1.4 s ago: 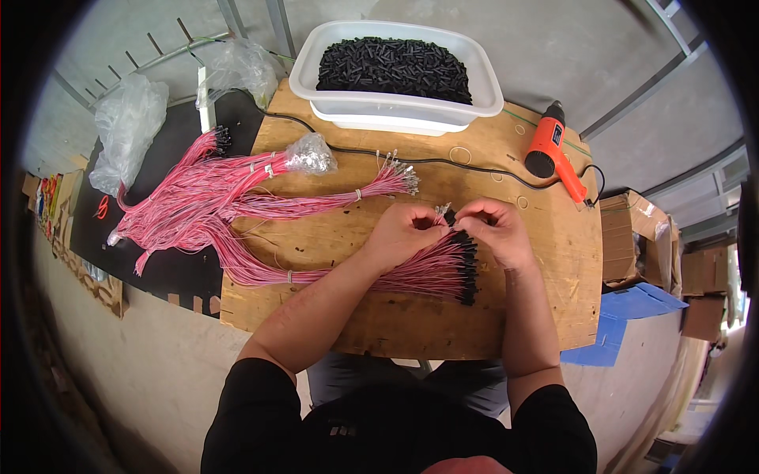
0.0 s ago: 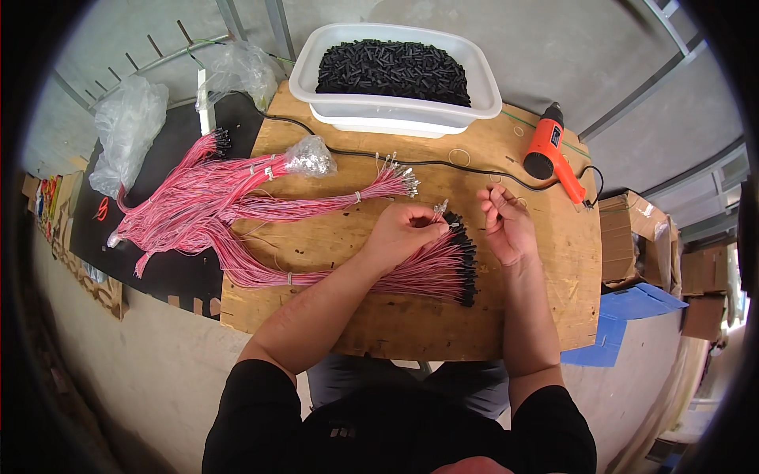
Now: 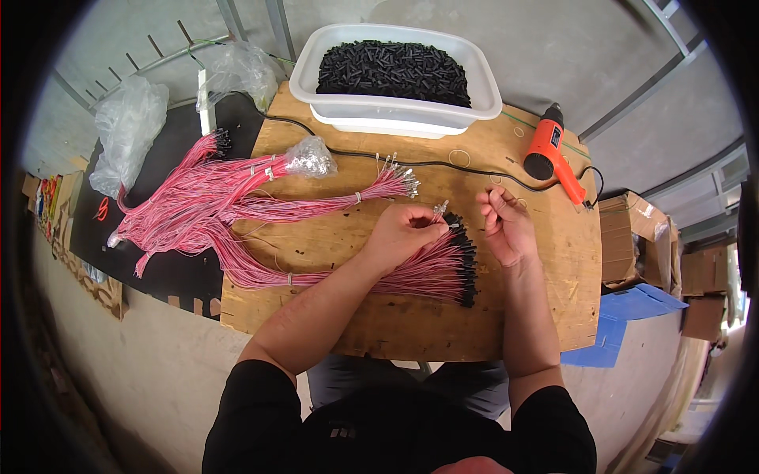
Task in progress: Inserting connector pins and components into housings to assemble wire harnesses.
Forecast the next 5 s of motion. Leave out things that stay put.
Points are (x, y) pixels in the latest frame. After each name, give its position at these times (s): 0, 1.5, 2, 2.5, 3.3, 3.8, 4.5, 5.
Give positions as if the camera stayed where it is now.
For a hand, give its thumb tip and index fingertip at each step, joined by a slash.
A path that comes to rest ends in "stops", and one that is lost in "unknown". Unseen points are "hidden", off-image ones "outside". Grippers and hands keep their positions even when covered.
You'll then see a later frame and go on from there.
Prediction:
right hand: (495, 193)/(488, 186) (462, 215)/(460, 211) (465, 214)/(463, 211) (473, 208)/(466, 211) (465, 215)/(459, 216) (458, 215)/(458, 213) (461, 215)/(458, 213) (460, 221)/(459, 221)

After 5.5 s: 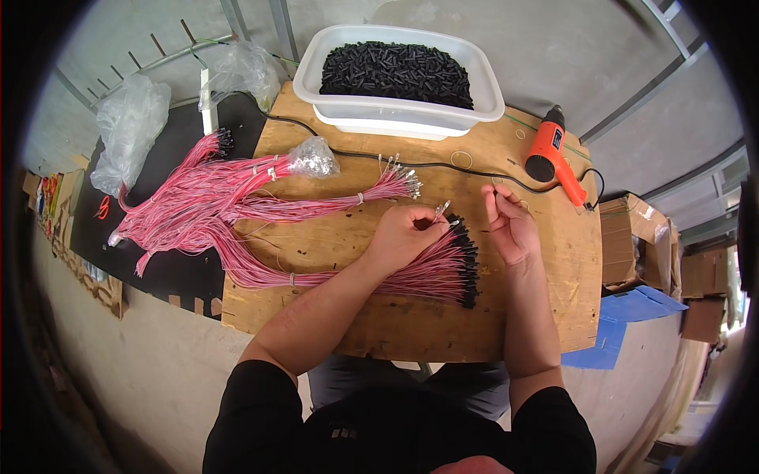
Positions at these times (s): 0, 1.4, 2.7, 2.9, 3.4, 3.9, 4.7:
right hand: (501, 196)/(499, 187) (465, 217)/(461, 211) unknown

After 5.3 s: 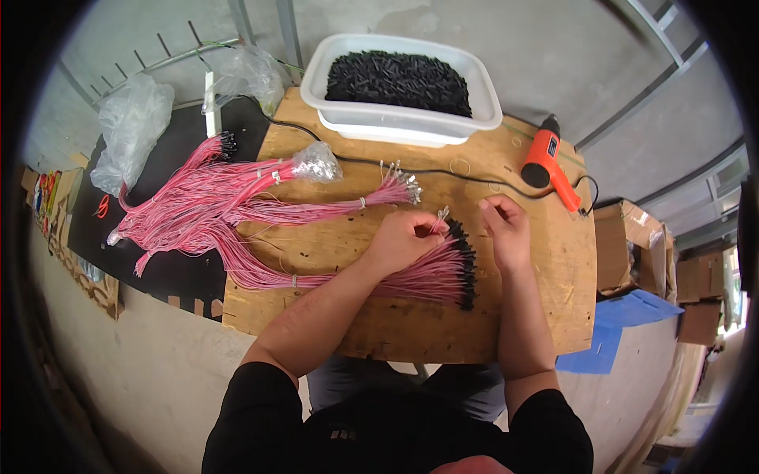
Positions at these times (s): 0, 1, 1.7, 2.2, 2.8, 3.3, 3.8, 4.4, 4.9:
handful of small black sleeves: hidden hidden (446, 84) (500, 117) hidden hidden (487, 218) (488, 245) (481, 248)
right hand: (483, 202)/(480, 205) (413, 87)/(410, 79) (442, 69)/(438, 68) (492, 93)/(480, 86) (456, 235)/(453, 236) (457, 233)/(455, 234) (490, 206)/(480, 197) (481, 220)/(472, 219) (470, 225)/(465, 218)

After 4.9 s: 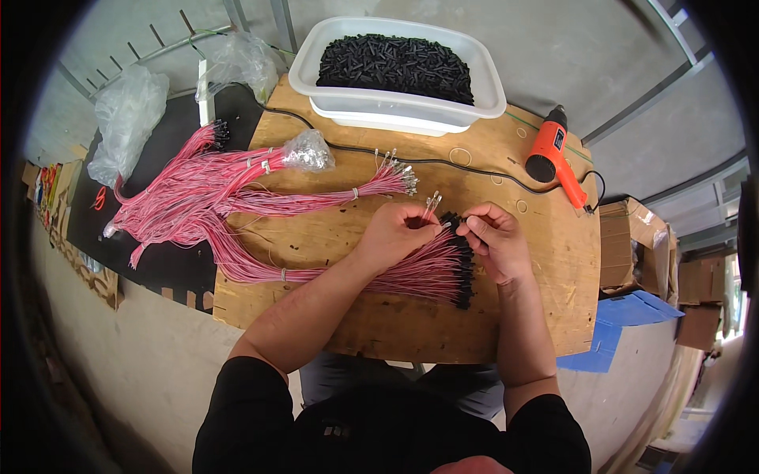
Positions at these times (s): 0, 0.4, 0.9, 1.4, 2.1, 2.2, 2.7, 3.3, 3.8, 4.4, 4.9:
right hand: (471, 218)/(465, 210) (464, 227)/(463, 219) (463, 227)/(461, 218) (460, 228)/(458, 221) (468, 221)/(464, 219) (472, 218)/(465, 218) (464, 227)/(457, 226) (461, 228)/(456, 227) (465, 225)/(458, 224) (469, 220)/(464, 215) (464, 223)/(460, 220)

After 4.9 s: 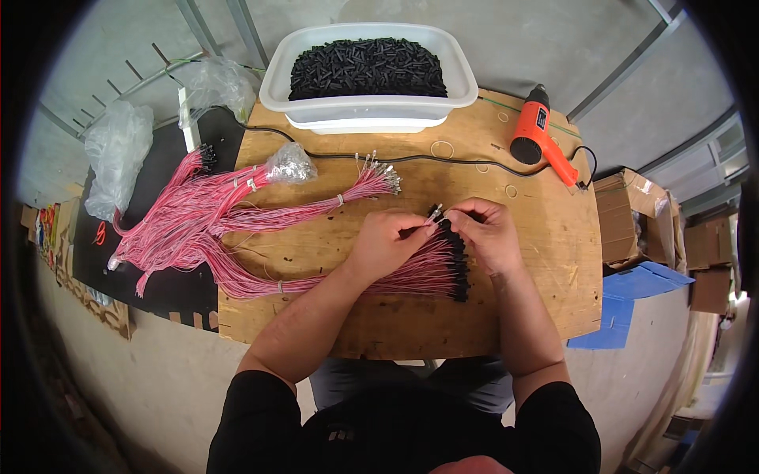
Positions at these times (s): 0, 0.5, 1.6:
right hand: (451, 216)/(447, 213) (482, 198)/(473, 186) (454, 218)/(453, 209)

